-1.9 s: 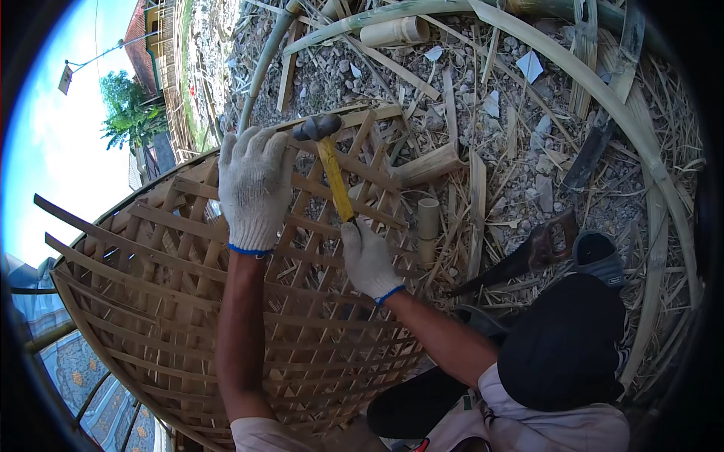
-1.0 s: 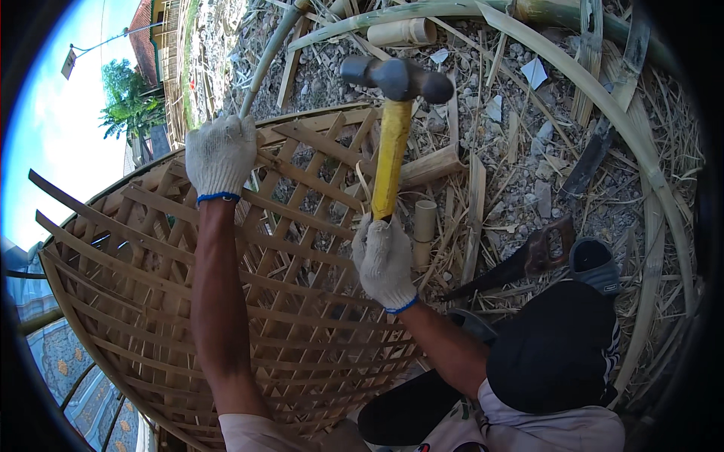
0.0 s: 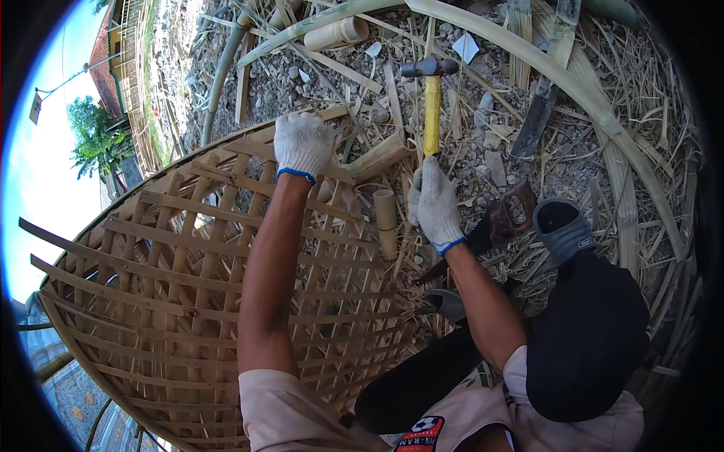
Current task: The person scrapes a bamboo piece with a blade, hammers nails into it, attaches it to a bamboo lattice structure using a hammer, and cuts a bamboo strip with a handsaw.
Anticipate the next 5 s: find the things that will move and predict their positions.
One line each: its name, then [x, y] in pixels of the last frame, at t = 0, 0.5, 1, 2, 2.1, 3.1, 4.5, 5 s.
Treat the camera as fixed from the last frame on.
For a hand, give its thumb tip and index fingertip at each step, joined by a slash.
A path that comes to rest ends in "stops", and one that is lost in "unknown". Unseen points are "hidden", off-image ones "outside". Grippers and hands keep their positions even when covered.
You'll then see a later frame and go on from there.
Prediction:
yellow-handled hammer: [432, 119] [410, 121] [401, 197] [389, 209] [392, 206] [417, 196] [451, 170] [405, 200]
left hand: [328, 127]/[316, 125] [341, 159]/[320, 133] [332, 129]/[320, 122] [328, 118]/[318, 115] [328, 118]/[318, 115] [327, 117]/[319, 114] [319, 120]/[313, 119] [330, 118]/[323, 117]
right hand: [432, 156]/[417, 179] [409, 166]/[405, 187] [400, 238]/[395, 249] [383, 238]/[368, 249] [386, 238]/[376, 245] [400, 235]/[396, 235] [411, 219]/[394, 228] [392, 240]/[385, 248]

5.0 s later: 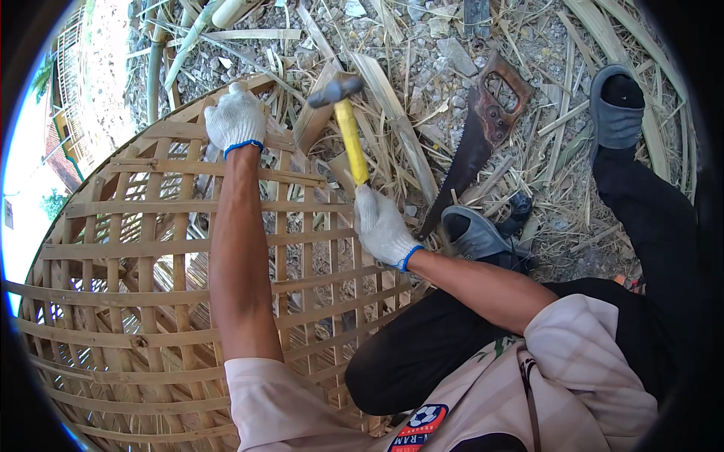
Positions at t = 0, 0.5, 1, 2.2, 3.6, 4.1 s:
yellow-handled hammer: [352, 145] [361, 123] [368, 131] [369, 120] stops
long flat bamboo strip: [251, 34] [251, 34] [251, 34] [251, 34] [251, 34] [206, 48]
left hand: [244, 97]/[239, 101] [253, 120]/[242, 116] [332, 206]/[308, 188] [402, 249]/[403, 213] [521, 379]/[484, 361] [479, 331]/[453, 314]
right hand: [354, 196]/[353, 212] [382, 156]/[404, 164] [390, 167]/[405, 167] [349, 199]/[355, 175] [313, 52]/[309, 43] [273, 44]/[277, 29]

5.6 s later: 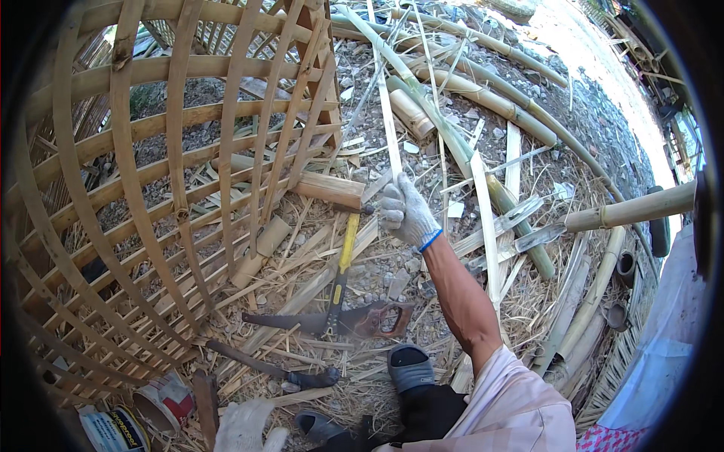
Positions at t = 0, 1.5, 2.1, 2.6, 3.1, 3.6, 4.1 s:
wooden-handled handsaw: [334, 322] [334, 322] [334, 322] [334, 322] [380, 339] [365, 371] [354, 383]
long flat bamboo strip: [385, 96] [338, 272] [327, 298] [315, 302] [296, 327] [298, 321] [307, 327]
left hand: [281, 430]/[268, 402] [313, 342]/[327, 362] [321, 347]/[332, 348] [310, 373]/[318, 386] [297, 386]/[304, 393] [294, 364]/[299, 368] [293, 360]/[295, 365]
right hand: [403, 172]/[399, 197] [331, 265]/[316, 259] [336, 269]/[333, 270] [399, 334]/[394, 326] [459, 332]/[456, 324] [433, 376]/[435, 370] [414, 393]/[423, 388]

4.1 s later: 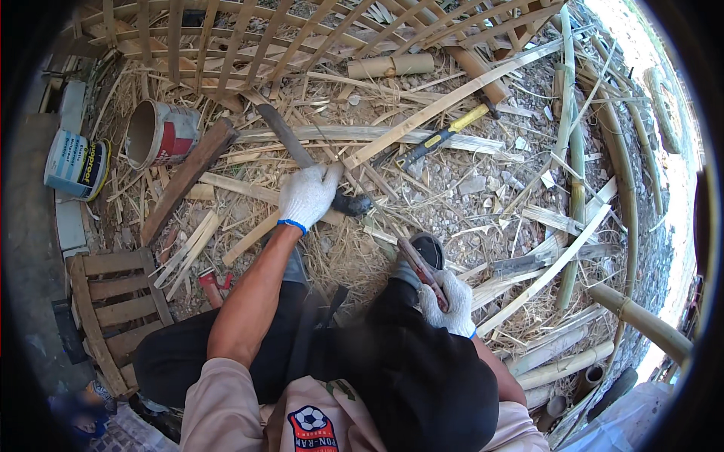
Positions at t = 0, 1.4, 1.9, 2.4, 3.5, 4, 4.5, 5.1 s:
wooden-handled handsaw: [385, 220] [370, 205] [361, 182] [356, 172] [373, 209] [389, 218] [395, 212] [519, 213]
long flat bamboo strip: [413, 122] [407, 126] [412, 125] [427, 116] [389, 120] [393, 118] [387, 105] [403, 106]
left hand: [337, 167]/[326, 180] [338, 161]/[325, 177] [338, 161]/[324, 177] [337, 160]/[322, 175] [320, 146]/[311, 155] [321, 147]/[311, 159] [310, 141]/[304, 135] [337, 142]/[308, 166]
right hand: [418, 285]/[429, 287] [394, 256]/[403, 260] [388, 239]/[401, 253] [370, 218]/[381, 225] [401, 262]/[407, 268] [411, 268]/[414, 274] [418, 257]/[421, 262] [497, 254]/[499, 260]

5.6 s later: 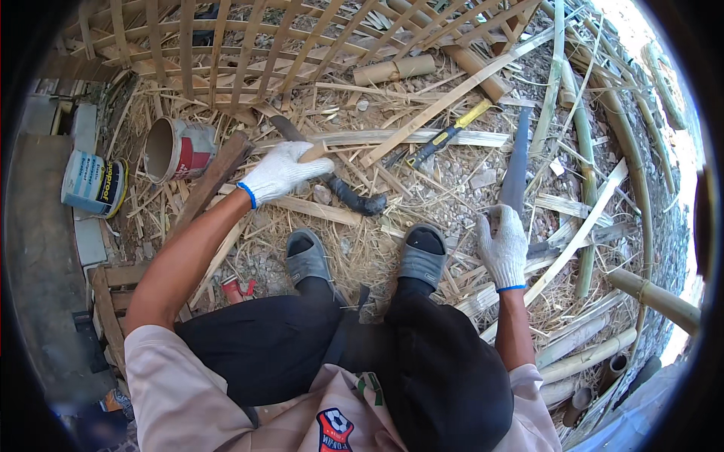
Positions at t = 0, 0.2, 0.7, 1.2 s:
long flat bamboo strip: [458, 92] [458, 92] [478, 81] [524, 133]
short bamboo strip piece: [266, 192] [250, 193] [231, 184] [203, 157]
left hand: [331, 162]/[315, 168] [307, 153]/[303, 160] [285, 149]/[282, 144] [130, 154]/[152, 139]
right hand: [481, 219]/[494, 212] [415, 176]/[423, 164] [370, 154]/[388, 152] [482, 238]/[486, 228]

